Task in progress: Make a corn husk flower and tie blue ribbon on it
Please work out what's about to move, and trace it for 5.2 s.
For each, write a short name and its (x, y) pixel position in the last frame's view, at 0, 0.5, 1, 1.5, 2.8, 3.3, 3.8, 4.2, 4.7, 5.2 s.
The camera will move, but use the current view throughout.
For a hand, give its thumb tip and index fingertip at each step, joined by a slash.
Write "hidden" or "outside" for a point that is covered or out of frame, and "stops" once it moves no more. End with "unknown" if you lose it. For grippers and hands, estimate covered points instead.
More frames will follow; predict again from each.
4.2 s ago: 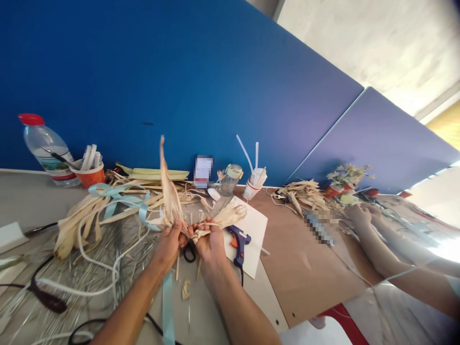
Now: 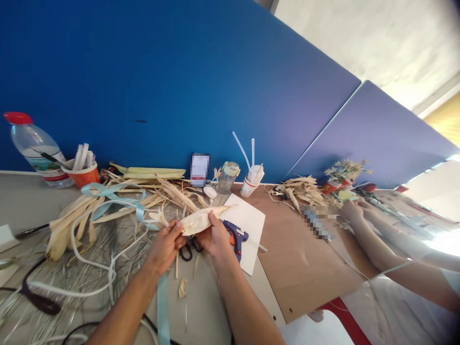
pale dried corn husk: (200, 220) (203, 214) (174, 184) (192, 206) (150, 209) (143, 209) (147, 211) (143, 212) stops
black-handled scissors: (190, 247) (190, 247) (190, 247) (190, 247) (205, 219) (191, 226) (183, 230) (179, 231) (178, 232) (183, 231)
left hand: (186, 223)/(181, 228) (183, 223)/(177, 223) (166, 216)/(157, 219) (182, 223)/(187, 222) (167, 215)/(154, 227) (159, 214)/(151, 226) (167, 214)/(157, 228) stops
right hand: (207, 209)/(200, 211) (213, 208)/(209, 205) (231, 205)/(225, 202) (193, 227)/(195, 227) (207, 227)/(202, 217) (189, 227)/(186, 227) (174, 233)/(175, 233) (172, 237)/(173, 232) (171, 238)/(172, 232) (176, 231)/(177, 229)

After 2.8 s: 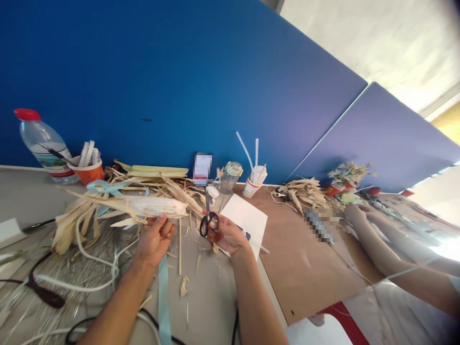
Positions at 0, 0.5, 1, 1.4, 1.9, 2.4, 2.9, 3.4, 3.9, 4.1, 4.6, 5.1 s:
pale dried corn husk: (153, 206) (147, 206) (150, 208) (146, 209) (144, 210) (145, 211) (189, 209) (204, 208) (210, 207) (204, 208) (184, 195) (204, 203)
black-handled scissors: (208, 218) (194, 224) (186, 228) (182, 229) (181, 229) (186, 228) (211, 219) (217, 214) (222, 214) (218, 214) stops
left hand: (170, 213)/(157, 224) (162, 211)/(155, 223) (170, 212)/(160, 225) (169, 211)/(158, 225) (167, 211)/(157, 225) (168, 211)/(158, 224) (189, 223)/(188, 218) (188, 222)/(184, 223) (188, 223)/(183, 228) (185, 220)/(178, 223) (170, 214)/(160, 221) (187, 223)/(183, 222)
right hand: (210, 225)/(205, 215) (192, 225)/(188, 225) (177, 231)/(177, 231) (174, 235)/(176, 230) (174, 236)/(175, 230) (179, 229)/(180, 227) (201, 217)/(203, 214) (208, 215)/(214, 207) (214, 211)/(219, 211) (208, 213)/(215, 211) (211, 214)/(212, 209) (208, 212)/(213, 208)

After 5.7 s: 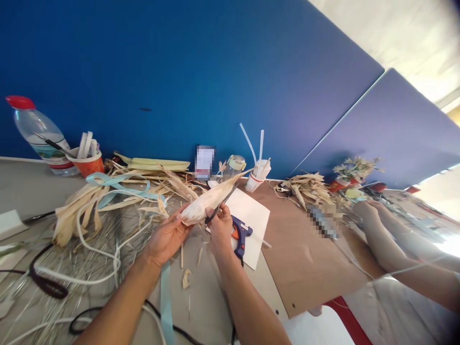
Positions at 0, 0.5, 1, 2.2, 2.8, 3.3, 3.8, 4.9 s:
pale dried corn husk: (207, 201) (201, 200) (190, 193) (198, 201) (194, 201) (191, 199) (191, 199) (194, 208)
black-handled scissors: (217, 210) (215, 211) (214, 219) (203, 225) (201, 226) (201, 225) (204, 226) (203, 221)
left hand: (185, 214)/(189, 203) (183, 216)/(183, 200) (173, 213)/(171, 195) (178, 215)/(176, 198) (175, 215)/(174, 199) (174, 214)/(171, 199) (173, 211)/(170, 200) (182, 212)/(181, 206)
right hand: (208, 208)/(214, 203) (206, 209)/(212, 203) (212, 222)/(209, 220) (197, 237)/(197, 232) (195, 237)/(197, 233) (195, 237)/(196, 233) (201, 236)/(199, 235) (202, 229)/(197, 229)

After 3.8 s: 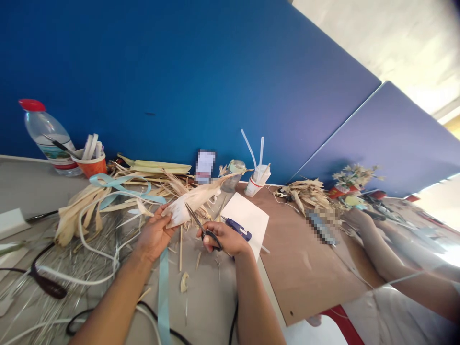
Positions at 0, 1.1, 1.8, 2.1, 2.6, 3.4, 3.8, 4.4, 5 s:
pale dried corn husk: (191, 202) (194, 211) (185, 215) (187, 214) (196, 221) (181, 217) (183, 217) (186, 217) (197, 219)
black-handled scissors: (203, 229) (203, 224) (203, 224) (219, 213) (216, 212) (205, 219) (192, 222) (195, 221) (218, 211)
left hand: (174, 214)/(171, 203) (183, 215)/(181, 208) (182, 215)/(180, 206) (183, 214)/(180, 202) (187, 217)/(194, 211) (185, 215)/(186, 212) unknown
right hand: (201, 240)/(199, 238) (202, 232)/(197, 232) (198, 234)/(200, 232) (207, 220)/(210, 205) (204, 219)/(210, 206) (196, 222)/(198, 212) (186, 226)/(191, 212) (187, 225)/(195, 211) (208, 214)/(215, 207)

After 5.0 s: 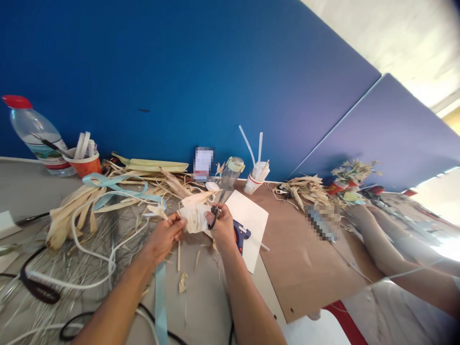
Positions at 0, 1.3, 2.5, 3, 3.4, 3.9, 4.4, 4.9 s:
pale dried corn husk: (195, 218) (215, 210) (170, 200) (168, 199) (172, 202) (174, 204) stops
black-handled scissors: (216, 210) (235, 204) (201, 223) (195, 235) (191, 239) (187, 238) stops
left hand: (190, 219)/(189, 221) (185, 215)/(183, 223) (170, 208)/(165, 211) (169, 207)/(163, 211) (172, 208)/(166, 212) (174, 209)/(168, 212) stops
right hand: (206, 213)/(213, 205) (224, 207)/(227, 202) (195, 233)/(192, 224) (188, 249)/(188, 242) (180, 248)/(182, 237) (178, 246)/(180, 235) stops

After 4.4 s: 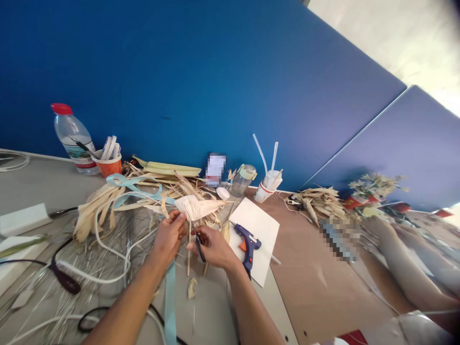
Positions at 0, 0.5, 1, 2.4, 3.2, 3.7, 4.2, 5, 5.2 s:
left hand: (189, 212)/(185, 214) (189, 212)/(184, 215) (190, 213)/(186, 215) (188, 212)/(185, 214) (189, 213)/(184, 216) (190, 213)/(185, 215) (193, 215)/(188, 217) (196, 219)/(193, 221) (196, 219)/(193, 220)
right hand: (190, 247)/(192, 238) (190, 247)/(190, 238) (190, 246)/(191, 241) (189, 246)/(190, 242) (191, 245)/(194, 244) (189, 246)/(192, 244) (187, 244)/(190, 240) (188, 236)/(191, 235) (187, 236)/(191, 236)

